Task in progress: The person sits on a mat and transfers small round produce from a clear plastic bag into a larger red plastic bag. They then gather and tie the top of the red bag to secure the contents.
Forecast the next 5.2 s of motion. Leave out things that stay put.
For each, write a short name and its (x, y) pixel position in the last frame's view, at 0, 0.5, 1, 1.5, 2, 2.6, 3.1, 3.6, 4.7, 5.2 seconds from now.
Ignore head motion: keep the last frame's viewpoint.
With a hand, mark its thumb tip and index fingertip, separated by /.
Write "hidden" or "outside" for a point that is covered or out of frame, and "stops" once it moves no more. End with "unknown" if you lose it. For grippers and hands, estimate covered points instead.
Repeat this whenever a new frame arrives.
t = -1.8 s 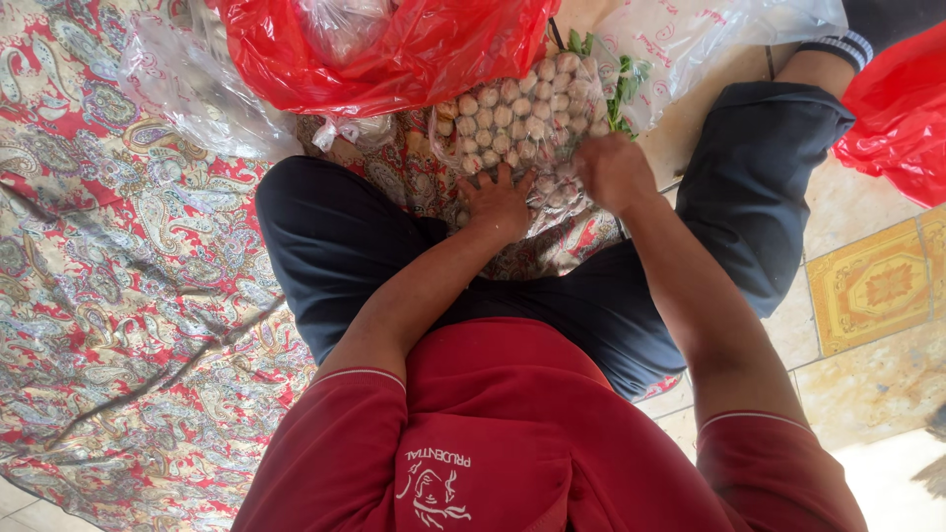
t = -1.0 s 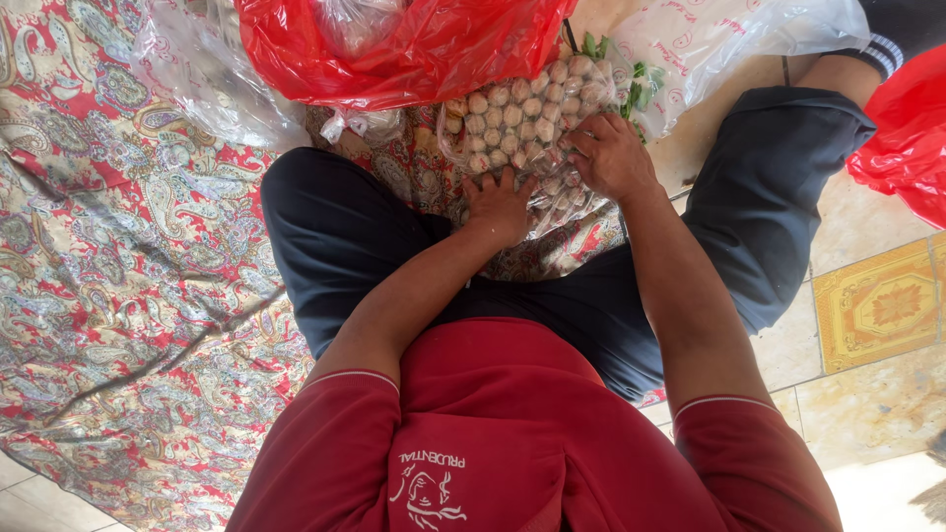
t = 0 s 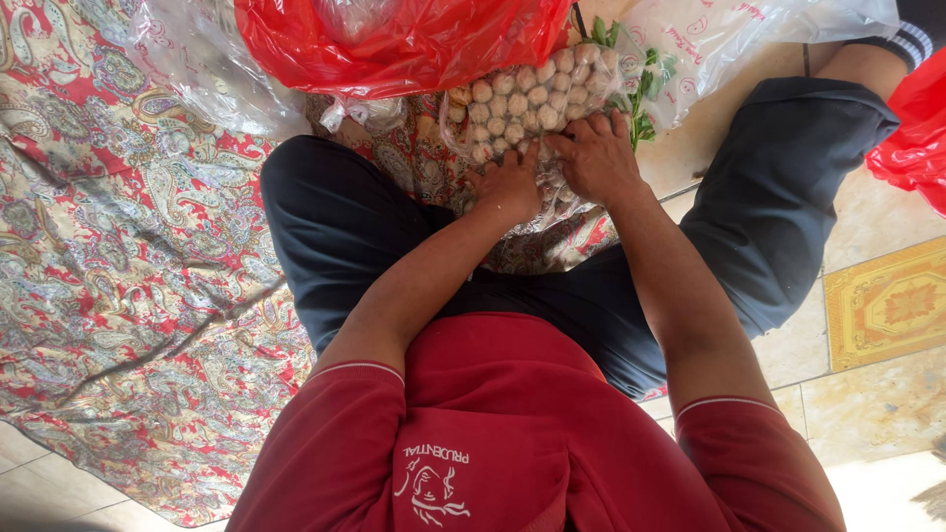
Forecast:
left hand: (545, 194)/(532, 142) (539, 205)/(534, 151) (538, 207)/(534, 150) (525, 200)/(530, 148) (534, 193)/(521, 142) (483, 162)/(481, 135) (514, 164)/(519, 128) (528, 174)/(525, 131) (539, 176)/(545, 133) (540, 175)/(544, 129)
right hand: (564, 167)/(550, 139) (565, 167)/(549, 150) (564, 165)/(547, 156) (563, 166)/(546, 155) (564, 165)/(544, 158) (564, 171)/(545, 159) (566, 168)/(544, 159) (559, 155)/(551, 116) (563, 160)/(558, 138) (579, 118)/(591, 108)

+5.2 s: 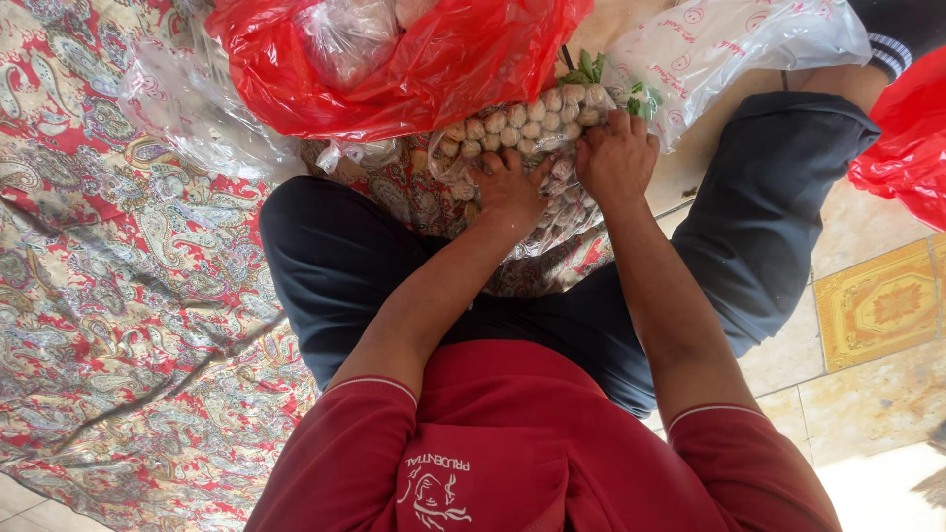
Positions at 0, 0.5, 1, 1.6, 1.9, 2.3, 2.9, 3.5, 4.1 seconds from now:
clear plastic bag of small round balls: (532, 155) (532, 155) (528, 158) (532, 160) (529, 162) (530, 163) (533, 158) (535, 159) (550, 164)
right hand: (582, 146)/(593, 136) (576, 139)/(587, 132) (589, 111)/(596, 105) (576, 117)/(568, 99) (565, 125)/(566, 102) (553, 115)/(554, 94) (541, 128)/(537, 107) (520, 138)/(519, 128) (515, 148)/(503, 138)

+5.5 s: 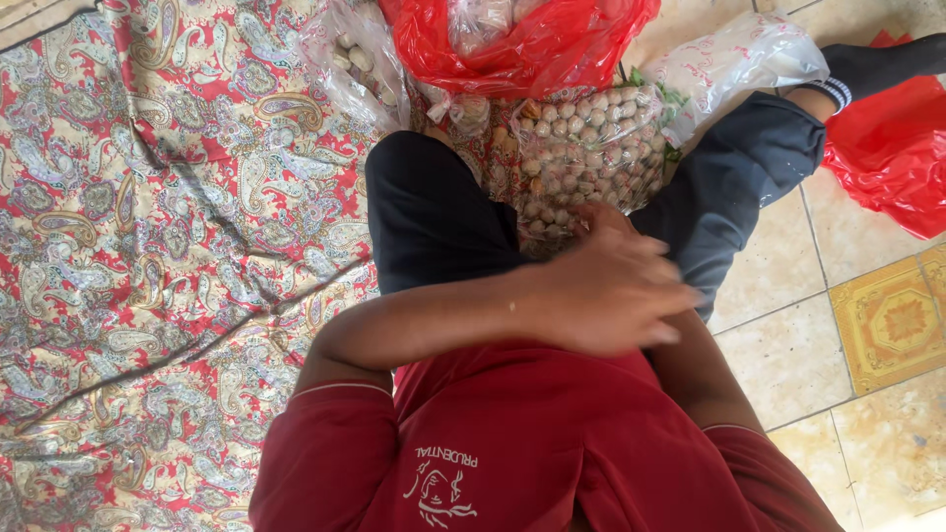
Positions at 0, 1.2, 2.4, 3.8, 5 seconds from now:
clear plastic bag of small round balls: (587, 160) (593, 151) (591, 150) (631, 118) (630, 126)
left hand: (658, 339)/(685, 299) (497, 166)/(496, 141) (505, 156)/(507, 156) (600, 61)/(593, 77) (548, 160)/(559, 108)
right hand: (584, 217)/(580, 199) (565, 220)/(564, 205) (523, 255)/(511, 220) (690, 147)/(708, 163) (522, 214)/(508, 188)

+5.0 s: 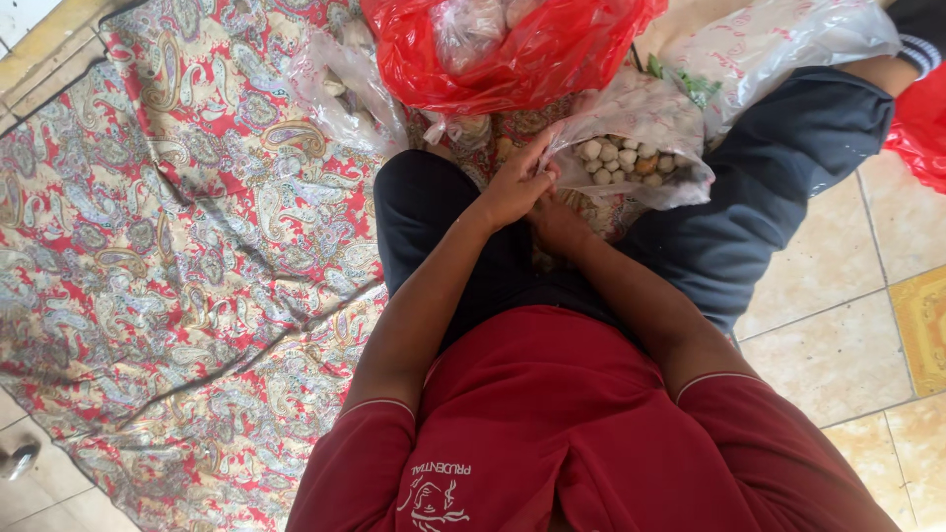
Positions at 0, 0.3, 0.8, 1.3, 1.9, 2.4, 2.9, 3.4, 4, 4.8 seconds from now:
clear plastic bag of small round balls: (631, 148) (626, 154) (615, 151) (636, 159) (636, 159) (636, 159) (652, 147) (640, 147) (674, 165) (572, 201)
small pale round ball: hidden hidden (546, 268) (546, 268) (567, 256) (592, 241) hidden hidden hidden hidden
left hand: (551, 178)/(558, 124) (557, 171)/(561, 116) (556, 174)/(559, 130) (507, 193)/(510, 181) (507, 175)/(515, 163) (513, 169)/(507, 149) (598, 165)/(593, 162) (615, 228)/(606, 223) (621, 90)/(624, 46) (540, 177)/(526, 145)
right hand: (532, 227)/(516, 202) (513, 186)/(508, 163) (536, 204)/(538, 188) (581, 260)/(578, 235) (546, 249)/(548, 240) (594, 219)/(579, 220) (664, 162)/(682, 139) (689, 156)/(687, 161) (817, 151)/(804, 143) (684, 199)/(694, 158)

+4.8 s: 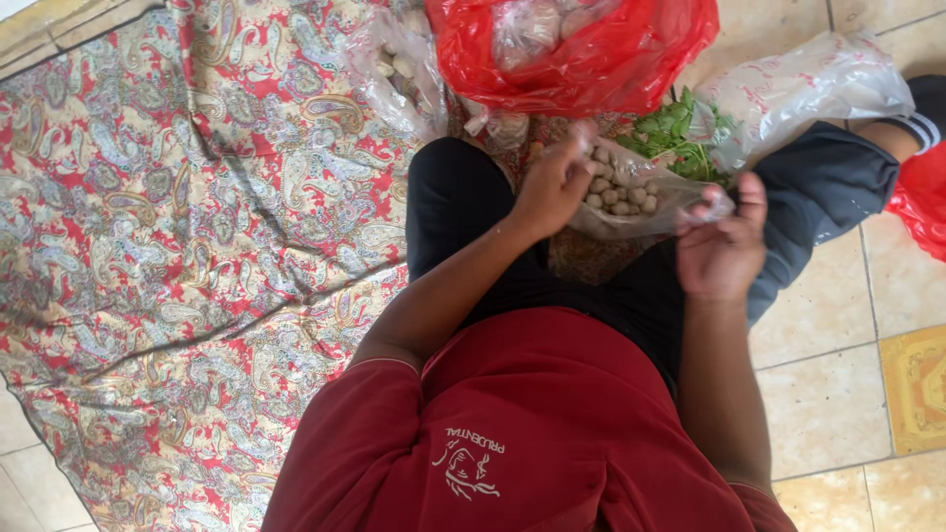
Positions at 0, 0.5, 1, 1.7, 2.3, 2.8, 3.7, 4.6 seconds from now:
clear plastic bag of small round balls: (624, 192) (624, 192) (657, 188) (593, 217) (611, 210) (627, 212) (605, 208) (614, 182)
left hand: (592, 169)/(585, 136) (566, 185)/(564, 141) (593, 193)/(602, 140) (524, 247)/(537, 243) (643, 310)/(656, 296) (603, 201)/(606, 202) (580, 197)/(594, 180) (576, 231)/(600, 183)
right hand: (731, 219)/(749, 183) (747, 214)/(773, 192) (748, 207)/(759, 192) (632, 293)/(617, 271) (657, 215)/(647, 191) (608, 275)/(607, 254) (627, 237)/(639, 202) (612, 215)/(617, 190)

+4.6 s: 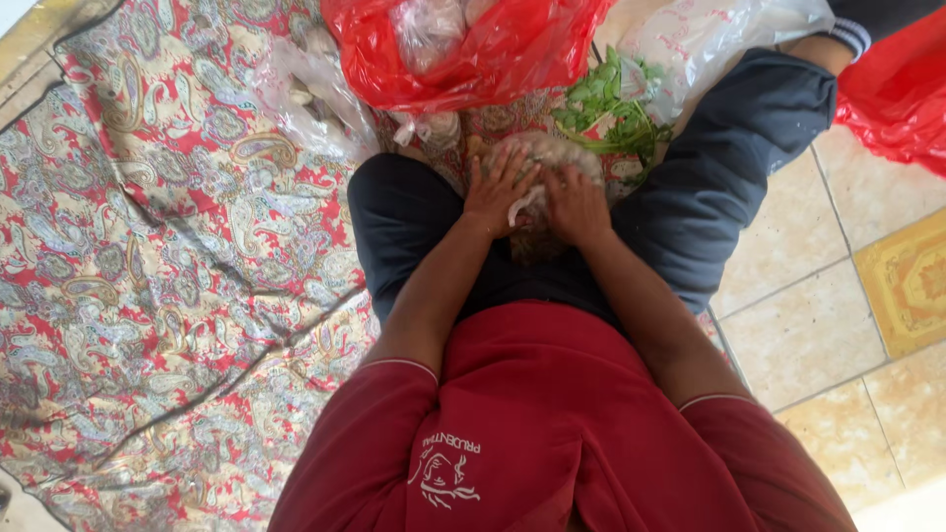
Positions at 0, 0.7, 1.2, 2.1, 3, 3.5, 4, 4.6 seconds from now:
clear plastic bag of small round balls: (540, 174) (542, 185) (552, 188) (549, 182) (566, 190) (529, 214) (504, 211) (521, 212)
empty clear plastic bag: outside outside outside outside outside outside outside (446, 42)
left hand: (523, 225)/(532, 171) (538, 225)/(535, 180) (522, 188)/(519, 188) (540, 157)/(550, 181) (560, 219)/(579, 199) (526, 192)/(526, 174) unknown
right hand: (552, 201)/(549, 175) (548, 212)/(548, 178) (589, 187)/(591, 186) (567, 198)/(557, 203) (571, 224)/(569, 222) (540, 247)/(539, 201) (521, 244)/(522, 229) (534, 179)/(542, 136)

